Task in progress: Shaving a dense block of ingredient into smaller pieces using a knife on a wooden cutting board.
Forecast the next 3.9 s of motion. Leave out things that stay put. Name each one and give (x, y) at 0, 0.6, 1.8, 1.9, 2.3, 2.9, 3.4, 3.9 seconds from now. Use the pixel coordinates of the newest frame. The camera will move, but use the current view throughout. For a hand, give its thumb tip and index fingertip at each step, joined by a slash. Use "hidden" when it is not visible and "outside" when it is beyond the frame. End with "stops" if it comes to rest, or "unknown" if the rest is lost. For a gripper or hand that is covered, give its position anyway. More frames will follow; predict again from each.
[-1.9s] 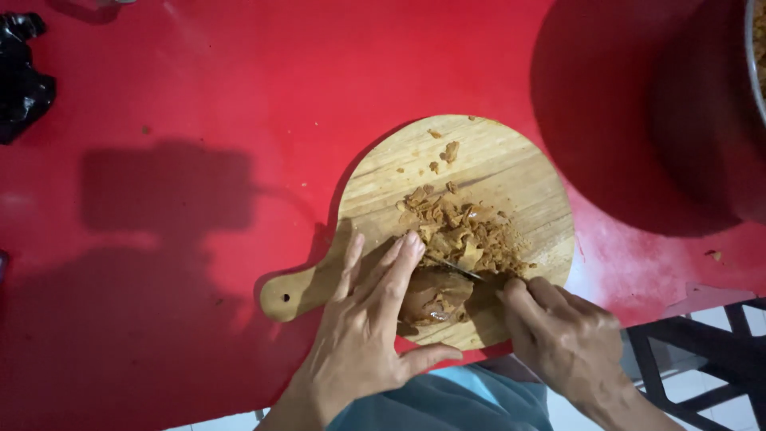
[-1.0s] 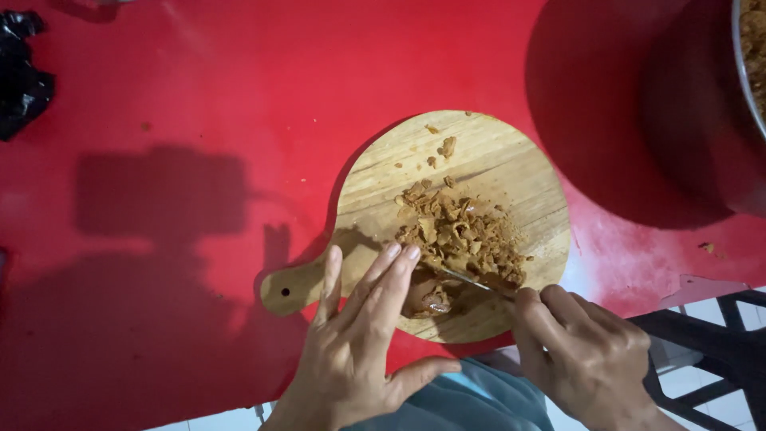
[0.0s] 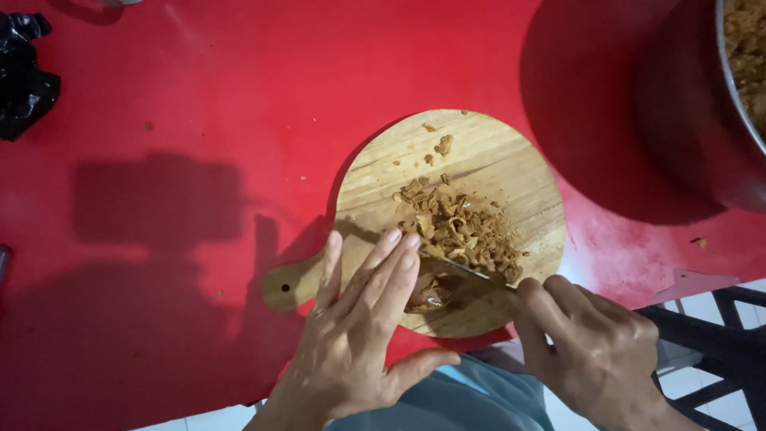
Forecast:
left hand: (462, 353)/(414, 258) (464, 347)/(417, 249) (463, 356)/(417, 263) (459, 351)/(412, 253) (464, 353)/(419, 259) (463, 351)/(418, 264) (460, 350)/(418, 263) (453, 332)/(412, 238)
right hand: (531, 286)/(530, 308) (525, 285)/(522, 297) (516, 289)/(524, 305) (516, 290)/(517, 308) (526, 284)/(524, 297) (509, 288)/(524, 312) (527, 288)/(526, 307) (510, 290)/(508, 301)

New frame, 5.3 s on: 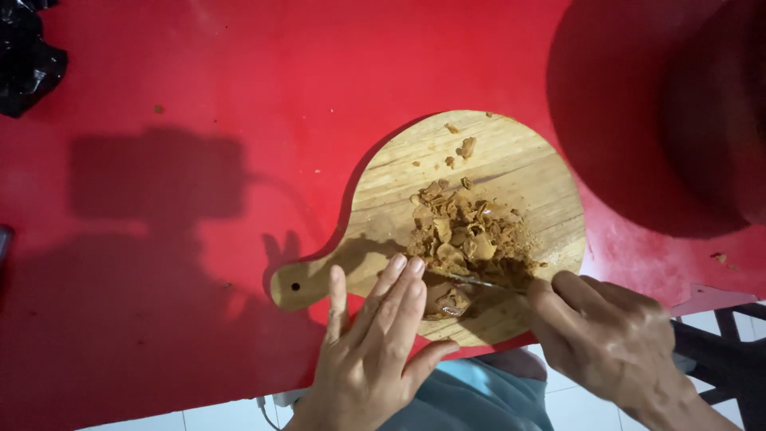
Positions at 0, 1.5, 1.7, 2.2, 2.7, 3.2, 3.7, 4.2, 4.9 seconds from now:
kitchen knife with dark handle: (491, 285) (500, 270) (512, 282) (518, 285) (516, 278) (508, 279) (508, 278) (498, 279) (506, 292)
left hand: (465, 348)/(422, 289) (484, 336)/(458, 240) (503, 362)/(462, 262) (501, 373)/(462, 264) (501, 367)/(464, 257) (489, 356)/(453, 256) (493, 356)/(456, 255) (489, 364)/(447, 261) (496, 384)/(449, 278)
right hand: (546, 286)/(545, 307) (543, 288)/(539, 302) (565, 294)/(559, 316) (563, 297)/(560, 316) (561, 298)/(552, 314) (547, 298)/(543, 311) (543, 296)/(537, 305) (537, 301)/(531, 308) (540, 305)/(548, 326)

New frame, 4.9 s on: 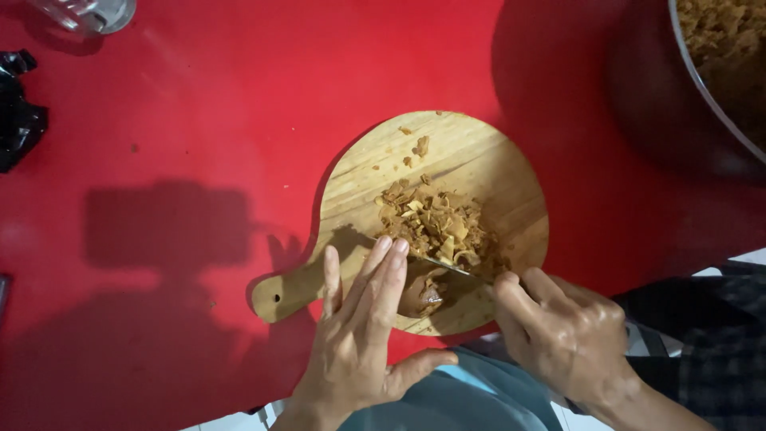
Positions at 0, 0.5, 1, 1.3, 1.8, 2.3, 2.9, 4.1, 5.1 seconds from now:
left hand: (461, 360)/(401, 264) (456, 333)/(411, 240) (454, 357)/(398, 263) (462, 344)/(400, 254) (453, 340)/(404, 251) (455, 357)/(396, 266) (456, 332)/(402, 248) (452, 335)/(406, 250) (457, 338)/(398, 262)

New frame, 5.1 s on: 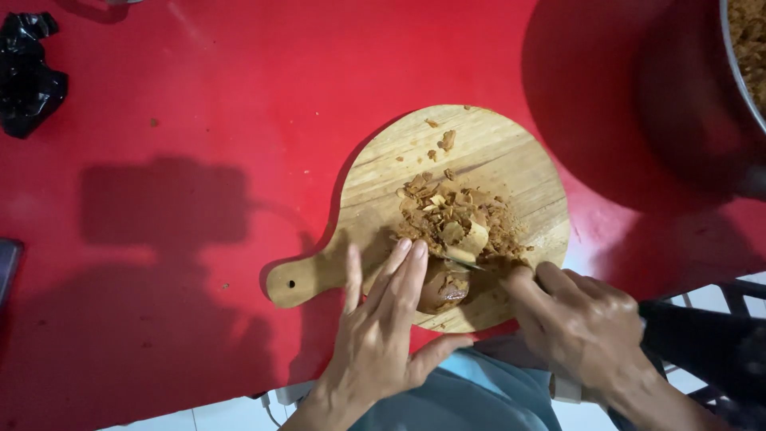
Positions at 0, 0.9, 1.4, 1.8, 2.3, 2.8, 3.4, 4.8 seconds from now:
kitchen knife with dark handle: (479, 267) (469, 261) (486, 279) (481, 272) (488, 283) stops
left hand: (472, 337)/(419, 257) (460, 333)/(408, 254) (467, 352)/(418, 271) (470, 337)/(418, 259) (465, 362)/(421, 288) (455, 348)/(411, 280) (455, 344)/(411, 279) (467, 361)/(420, 284)
right hand: (517, 279)/(525, 293) (508, 270)/(516, 279) (530, 289)/(529, 296) (533, 277)/(527, 295) (531, 286)/(541, 306) (541, 278)/(537, 302) (549, 279)/(537, 305) (547, 274)/(547, 300)

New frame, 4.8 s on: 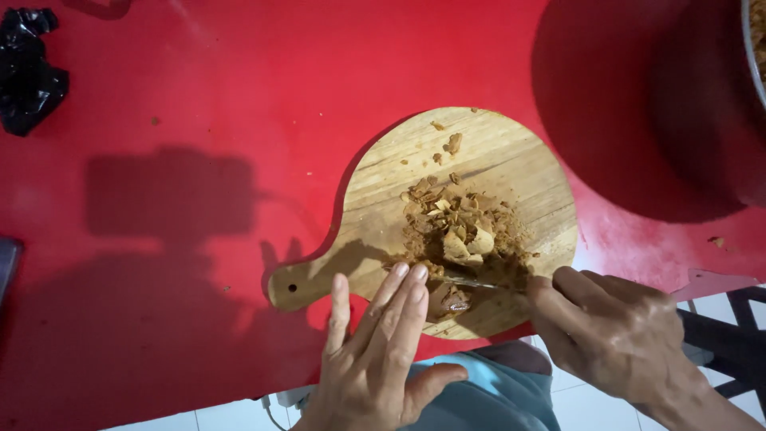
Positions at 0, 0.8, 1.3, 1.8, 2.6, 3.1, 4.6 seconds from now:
left hand: (471, 372)/(424, 292) (470, 370)/(421, 290) (465, 356)/(423, 278) (472, 364)/(422, 285) (474, 348)/(425, 266) (469, 364)/(422, 281) (473, 359)/(423, 277)
right hand: (554, 281)/(554, 308) (533, 305)/(533, 318) (536, 293)/(537, 311) (539, 299)/(537, 321) (521, 296)/(523, 308) (527, 297)/(533, 319) (534, 289)/(533, 305)

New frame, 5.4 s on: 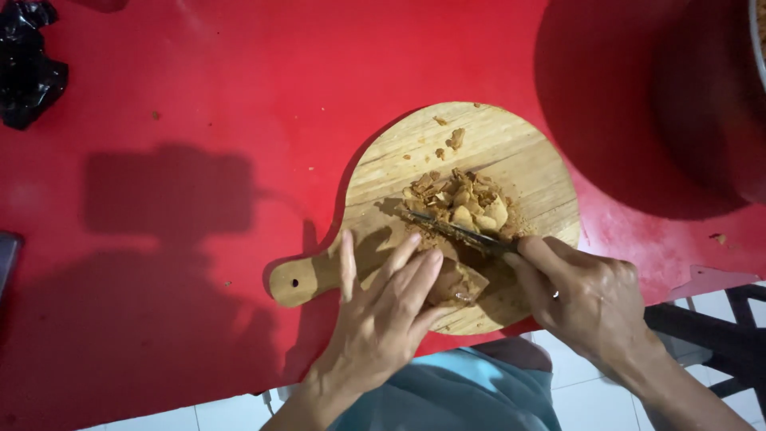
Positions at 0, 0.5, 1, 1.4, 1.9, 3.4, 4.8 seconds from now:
kitchen knife with dark handle: (479, 238) (486, 266) (486, 269) (495, 276) (486, 274) (486, 269) (477, 271)
left hand: (450, 305)/(434, 262) (452, 326)/(424, 304) (467, 323)/(423, 255) (468, 334)/(428, 269) (460, 331)/(407, 261) (459, 335)/(410, 264) (452, 325)/(393, 262)
right hand: (515, 255)/(534, 268) (541, 274)/(546, 294) (547, 271)/(535, 288) (559, 271)/(552, 298) (555, 274)/(535, 284) (540, 266)/(542, 283) (538, 269)/(530, 282)

